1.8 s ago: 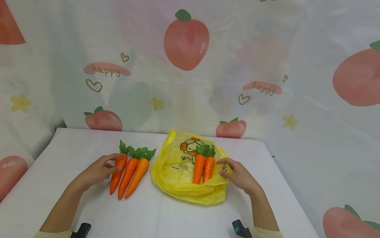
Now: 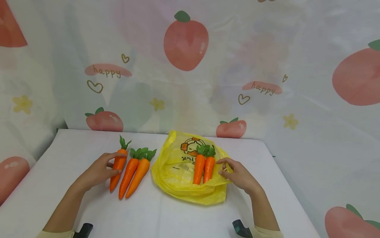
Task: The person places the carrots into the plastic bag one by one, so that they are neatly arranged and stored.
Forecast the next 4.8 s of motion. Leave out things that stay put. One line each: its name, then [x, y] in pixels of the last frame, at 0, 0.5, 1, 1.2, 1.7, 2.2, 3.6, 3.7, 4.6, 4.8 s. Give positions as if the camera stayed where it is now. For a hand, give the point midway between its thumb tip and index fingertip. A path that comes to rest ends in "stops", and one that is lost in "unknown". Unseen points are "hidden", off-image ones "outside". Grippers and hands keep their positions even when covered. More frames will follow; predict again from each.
orange carrot with green leaves: [118, 167] [119, 164] [126, 162] [130, 158] [144, 156] [160, 157] [187, 156] [189, 155] [194, 160] [193, 160]
left hand: [131, 164] [132, 161] [140, 160] [143, 157] [156, 156] [171, 155] [199, 155] [201, 155] [206, 158] [205, 158]

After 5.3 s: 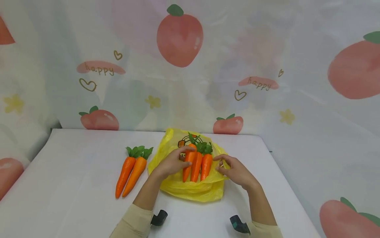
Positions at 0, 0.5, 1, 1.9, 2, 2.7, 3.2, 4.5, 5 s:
left hand: [201, 157] [200, 157] [199, 158] [199, 159] [199, 159] [199, 160] [199, 161] [193, 157] [192, 159]

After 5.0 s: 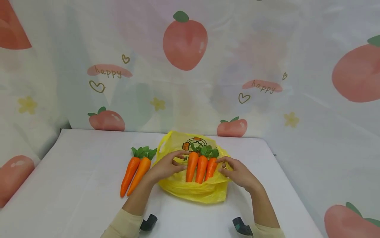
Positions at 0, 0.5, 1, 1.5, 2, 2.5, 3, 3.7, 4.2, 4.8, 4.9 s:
orange carrot with green leaves: [130, 173] [130, 173] [130, 173] [130, 173] [130, 173] [130, 173] [130, 173] [126, 173] [123, 168] [121, 165] [121, 165]
left hand: [195, 160] [189, 160] [181, 166] [169, 167] [156, 162] [143, 155] [140, 158] [144, 164] [142, 163] [141, 158] [141, 157]

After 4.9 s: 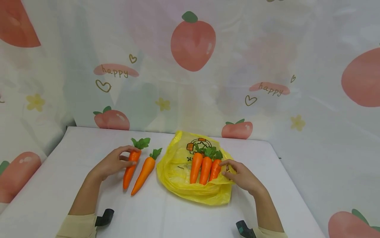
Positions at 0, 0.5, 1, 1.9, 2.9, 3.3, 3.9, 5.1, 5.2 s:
orange carrot with green leaves: [131, 169] [134, 171] [142, 174] hidden [186, 190] [189, 184] [192, 181] [198, 176] [199, 175]
left hand: [145, 157] [147, 156] [152, 155] [164, 153] [180, 156] [186, 157] [193, 157] [201, 159] [202, 159]

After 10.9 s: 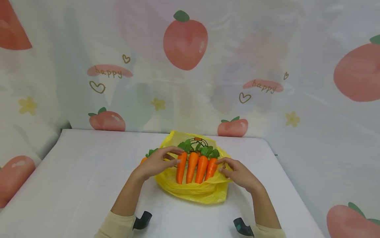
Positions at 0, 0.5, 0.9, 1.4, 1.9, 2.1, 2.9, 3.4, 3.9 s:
light orange carrot with green leaves: [143, 161] [143, 161] [143, 161] [143, 161] [143, 161] [143, 161] [143, 161] [139, 174] [136, 169]
left hand: [189, 157] [180, 162] [171, 164] [162, 160] [154, 159] [152, 159] [152, 165] [153, 169] [150, 162]

